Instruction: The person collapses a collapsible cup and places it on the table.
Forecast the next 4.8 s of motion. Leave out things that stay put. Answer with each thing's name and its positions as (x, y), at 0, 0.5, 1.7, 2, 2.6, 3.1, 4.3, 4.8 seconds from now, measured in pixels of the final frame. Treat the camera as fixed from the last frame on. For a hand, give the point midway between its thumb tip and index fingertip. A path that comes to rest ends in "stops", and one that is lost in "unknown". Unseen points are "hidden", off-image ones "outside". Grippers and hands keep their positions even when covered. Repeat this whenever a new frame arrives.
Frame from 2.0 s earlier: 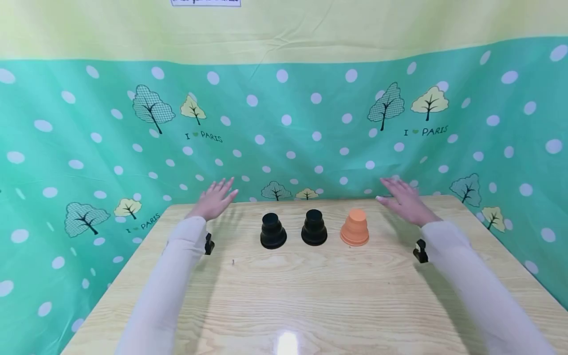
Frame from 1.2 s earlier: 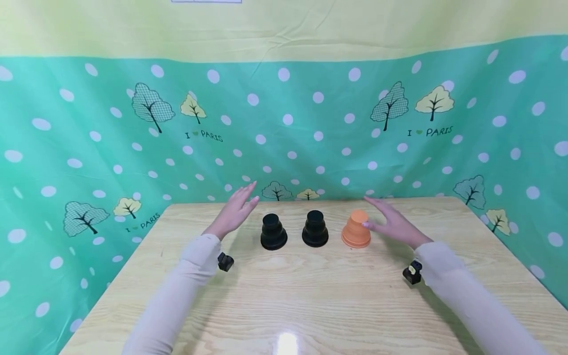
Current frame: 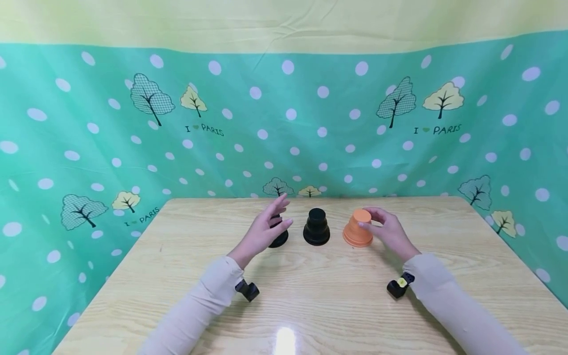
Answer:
orange collapsible cup: (359, 228) (357, 223) (322, 222) (320, 223) (314, 226) (319, 229) (323, 232) (324, 232)
left hand: (286, 206) (298, 210) (309, 211) (309, 214) (303, 216) (308, 217) (313, 221) (311, 221)
right hand: (360, 217) (360, 212) (327, 222) (325, 225) (322, 225) (329, 210) (322, 219) (323, 219)

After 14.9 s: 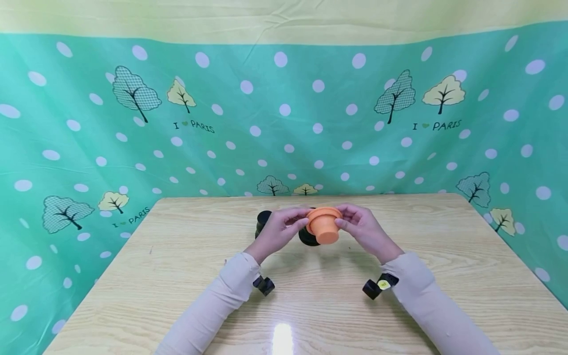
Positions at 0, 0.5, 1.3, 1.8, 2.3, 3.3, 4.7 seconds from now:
right hand: (328, 217) (323, 221) (320, 229) (322, 225) (328, 216) (326, 218) (321, 231)

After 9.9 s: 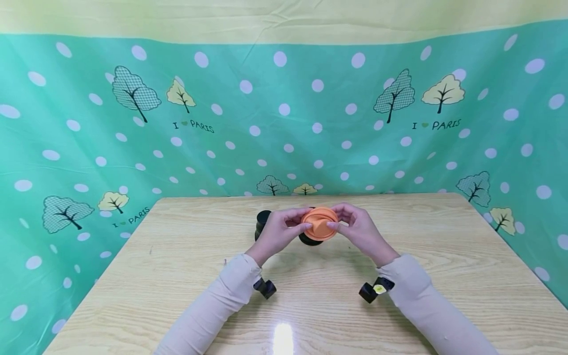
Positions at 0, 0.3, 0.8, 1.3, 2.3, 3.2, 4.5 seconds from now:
orange collapsible cup: (320, 224) (320, 224) (320, 225) (321, 224) (314, 231) (311, 231) (314, 220)
left hand: (311, 219) (311, 220) (311, 221) (309, 220) (305, 225) (302, 228) (303, 219)

